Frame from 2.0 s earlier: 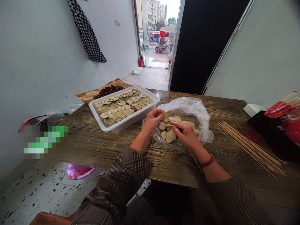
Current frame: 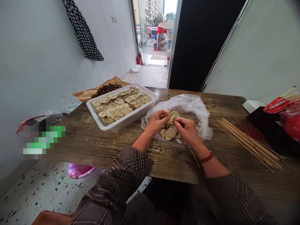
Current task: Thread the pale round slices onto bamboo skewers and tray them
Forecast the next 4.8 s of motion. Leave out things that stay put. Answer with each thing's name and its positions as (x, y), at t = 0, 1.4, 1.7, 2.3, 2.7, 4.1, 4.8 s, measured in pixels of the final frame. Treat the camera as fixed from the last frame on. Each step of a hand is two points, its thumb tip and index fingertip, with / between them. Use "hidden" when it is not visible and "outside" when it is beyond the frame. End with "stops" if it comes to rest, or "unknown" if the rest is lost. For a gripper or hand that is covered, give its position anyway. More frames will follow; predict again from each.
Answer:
thin bamboo skewer: (184, 137) (186, 122) (184, 121) (177, 128) stops
pale round slice: (173, 117) (179, 112) (178, 113) (169, 121) stops
pale round slice: hidden (167, 121) (164, 120) (156, 105) (156, 104) (157, 108) (156, 108)
left hand: (172, 117)/(169, 116) (173, 126)/(172, 125) (168, 115)/(165, 116) (155, 107)/(150, 108) (155, 107)/(150, 107) (158, 108)/(153, 109) (159, 106)/(155, 108)
right hand: (175, 122)/(172, 124) (182, 117)/(179, 118) (181, 118)/(178, 119) (173, 125)/(170, 127) stops

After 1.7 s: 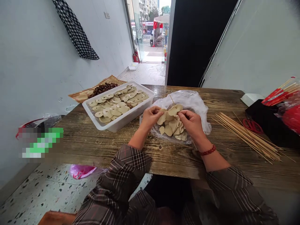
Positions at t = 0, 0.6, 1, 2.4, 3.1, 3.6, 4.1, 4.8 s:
thin bamboo skewer: (182, 117) (175, 125) (175, 125) (177, 125) (176, 127) stops
pale round slice: (175, 110) (167, 118) stops
pale round slice: (162, 117) (153, 103) (153, 102) (153, 105) (153, 105) (156, 107) (153, 106) (155, 108)
left hand: (166, 112)/(162, 114) (152, 105)/(147, 106) (152, 105)/(147, 105) (155, 106)/(150, 107) (155, 104)/(152, 106) (160, 105)/(155, 107) (155, 106)/(151, 107) (155, 105)/(152, 108)
right hand: (178, 114)/(176, 116) (170, 122)/(168, 124) stops

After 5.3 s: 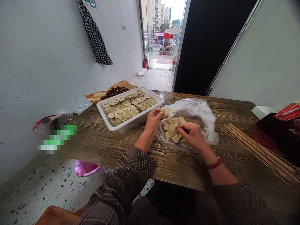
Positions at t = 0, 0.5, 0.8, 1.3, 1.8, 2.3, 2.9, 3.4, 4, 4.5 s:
thin bamboo skewer: (183, 134) (184, 134) (184, 131) (180, 133) (182, 131) (183, 128) (192, 122) (188, 127) (189, 132) (188, 133)
pale round slice: (175, 124) (175, 123) (176, 122) (172, 122) (173, 121) (176, 121) (187, 114) (182, 121) (182, 125) (181, 126)
pale round slice: (166, 112) (168, 113) (172, 114) (168, 113) (169, 113) (173, 115) (184, 107) (176, 116) (176, 121) (176, 122)
pale round slice: hidden hidden hidden hidden hidden hidden (175, 122) (166, 112) stops
left hand: (166, 111)/(162, 112) (168, 112)/(164, 113) (170, 113)/(168, 113) (169, 112)/(170, 112) (171, 113)/(171, 113) (174, 115)/(174, 115) (174, 123)/(175, 124) (167, 114)/(164, 112) (164, 113)/(162, 110) (166, 113)/(166, 113)
right hand: (178, 128)/(175, 131) (178, 128)/(176, 130) (179, 126)/(177, 128) (176, 128)/(174, 129) (178, 126)/(175, 128) (180, 125)/(178, 126) (189, 119)/(186, 120) (186, 126)/(183, 127) (186, 130)/(184, 133) (186, 131)/(184, 134)

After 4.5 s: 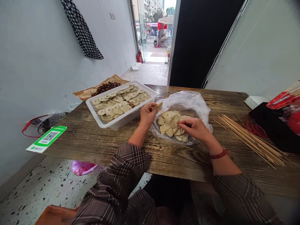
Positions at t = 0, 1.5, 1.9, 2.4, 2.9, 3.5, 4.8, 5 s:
thin bamboo skewer: (182, 126) (178, 125) (179, 125) (177, 126) stops
pale round slice: (175, 121) (173, 121) (173, 120) (170, 119) (169, 118) (172, 116) (169, 119) (170, 119)
pale round slice: (170, 117) (168, 116) (168, 114) (164, 113) (165, 112) stops
left hand: (159, 108)/(159, 107) (159, 108)/(156, 108) (163, 108)/(159, 109) (161, 106)/(161, 106) (162, 106)/(162, 107) (167, 110)/(166, 110) (167, 108)/(167, 107) (167, 109)/(168, 108)

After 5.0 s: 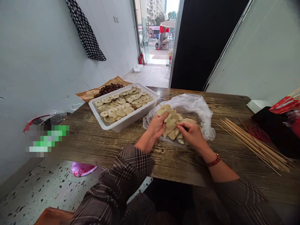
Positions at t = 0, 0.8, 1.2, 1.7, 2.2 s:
thin bamboo skewer: (179, 126) (191, 114) (190, 116) (190, 116) (187, 119)
pale round slice: (172, 121) (189, 110) (188, 112) (187, 112) (184, 115)
pale round slice: (169, 116) (187, 105) (186, 106) (185, 107) (179, 110)
pale round slice: (164, 111) (185, 98) (183, 99) (183, 100) (175, 104)
pale round slice: hidden hidden (172, 125) (169, 121) (163, 113)
left hand: (170, 111)/(171, 110) (172, 117)/(170, 118) (174, 128)/(170, 128) (171, 120)/(169, 123) (165, 113)/(162, 109)
right hand: (177, 126)/(175, 128) (192, 116)/(188, 118) (190, 117)/(187, 119) (190, 117)/(187, 119) (187, 121)/(185, 122)

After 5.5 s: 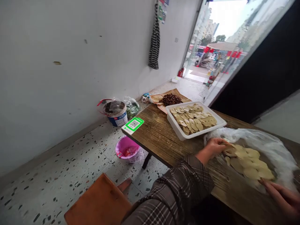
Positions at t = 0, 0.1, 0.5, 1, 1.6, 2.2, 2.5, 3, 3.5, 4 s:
thin bamboo skewer: hidden (258, 180) (266, 193) (257, 194) (256, 193) (254, 191) (254, 189) (252, 187) (251, 185) (258, 183)
pale round slice: hidden (256, 174) (263, 187) (254, 189) (253, 189) (252, 187) (252, 186) (251, 184) (250, 182) (255, 180)
pale round slice: hidden (251, 164) (259, 176) (251, 179) (251, 179) (250, 176) (250, 176) (249, 175) (248, 172) (252, 169)
pale round slice: hidden (244, 155) (254, 167) (248, 168) (247, 169) (246, 166) (247, 166) (246, 164) (246, 163) (250, 161)
pale round slice: (230, 149) (231, 146) (237, 145) (241, 150) (241, 149) (242, 149) (242, 150) (243, 151) (243, 151) (247, 150)
left hand: (229, 148)/(229, 145) (228, 147)/(229, 145) (237, 145)/(232, 143) (245, 153)/(237, 148) (243, 152)/(238, 149) (245, 152)/(238, 147) (244, 150)/(237, 147) (245, 152)/(238, 148) (244, 154)/(236, 149) (248, 146)/(243, 148)

